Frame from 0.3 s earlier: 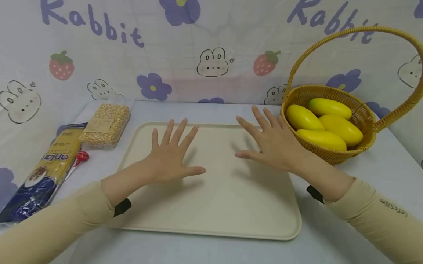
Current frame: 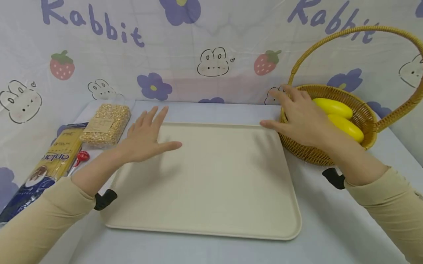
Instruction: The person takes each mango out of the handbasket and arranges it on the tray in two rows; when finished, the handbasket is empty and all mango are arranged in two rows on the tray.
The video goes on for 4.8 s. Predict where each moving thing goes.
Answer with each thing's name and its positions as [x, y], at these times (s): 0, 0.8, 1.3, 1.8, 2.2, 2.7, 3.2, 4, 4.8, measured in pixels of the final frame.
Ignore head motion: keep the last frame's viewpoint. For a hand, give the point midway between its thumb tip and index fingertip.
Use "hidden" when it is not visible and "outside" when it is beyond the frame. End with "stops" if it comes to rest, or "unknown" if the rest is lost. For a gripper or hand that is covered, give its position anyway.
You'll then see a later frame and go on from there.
left hand: [181, 125] [148, 127] [143, 141] [140, 149] stops
right hand: [263, 109] [311, 81] [315, 83] [311, 87] [303, 96] [298, 108] [296, 109] [295, 117] [298, 114]

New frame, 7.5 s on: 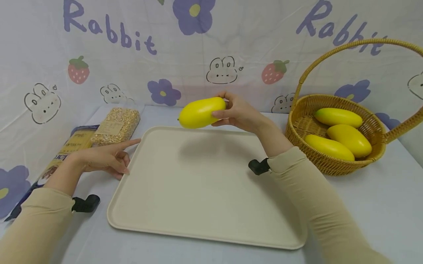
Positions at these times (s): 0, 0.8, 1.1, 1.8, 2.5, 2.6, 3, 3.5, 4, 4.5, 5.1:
yellow mango: [202, 112] [190, 125] [189, 131] [186, 141] stops
right hand: [215, 110] [201, 115] [199, 121] [196, 128] [198, 128] [199, 128] [202, 126] [209, 118] [222, 107] [255, 91] [301, 85]

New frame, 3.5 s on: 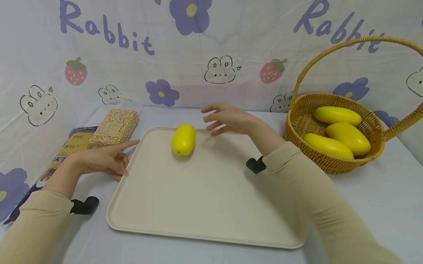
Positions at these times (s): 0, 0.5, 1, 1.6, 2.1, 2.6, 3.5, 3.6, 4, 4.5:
right hand: [207, 118] [220, 107] [253, 90] [299, 83] [310, 108] [310, 124] [306, 139] [306, 140] [307, 142] [305, 133]

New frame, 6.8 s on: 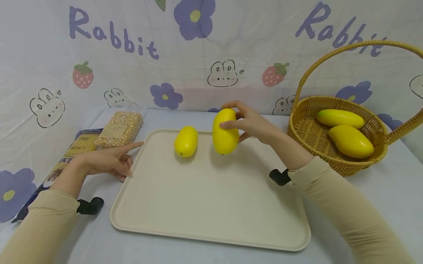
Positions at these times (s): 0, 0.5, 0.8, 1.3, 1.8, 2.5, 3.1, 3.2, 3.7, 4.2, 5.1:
yellow mango: [225, 132] [217, 133] [215, 134] [213, 138] [214, 143] stops
right hand: [224, 117] [217, 119] [215, 120] [214, 125] [215, 129] [214, 131] [214, 130] [214, 130] [218, 129] [225, 124] [246, 103]

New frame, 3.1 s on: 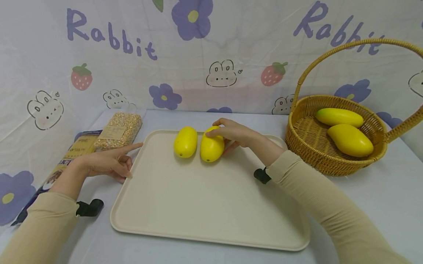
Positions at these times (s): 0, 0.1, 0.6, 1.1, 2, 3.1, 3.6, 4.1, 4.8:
right hand: [214, 131] [214, 130] [218, 129] [224, 124] [244, 103] [307, 85] [319, 93] [330, 105] [325, 128]

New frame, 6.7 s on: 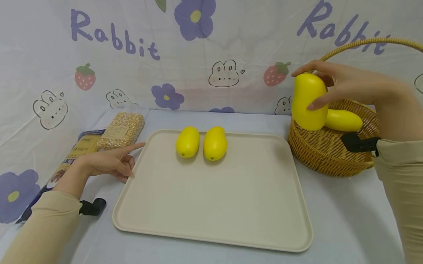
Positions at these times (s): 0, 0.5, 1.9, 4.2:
yellow mango: [310, 102] [272, 113] [204, 161] [174, 195]
right hand: [296, 97] [262, 105] [204, 146] [178, 173]

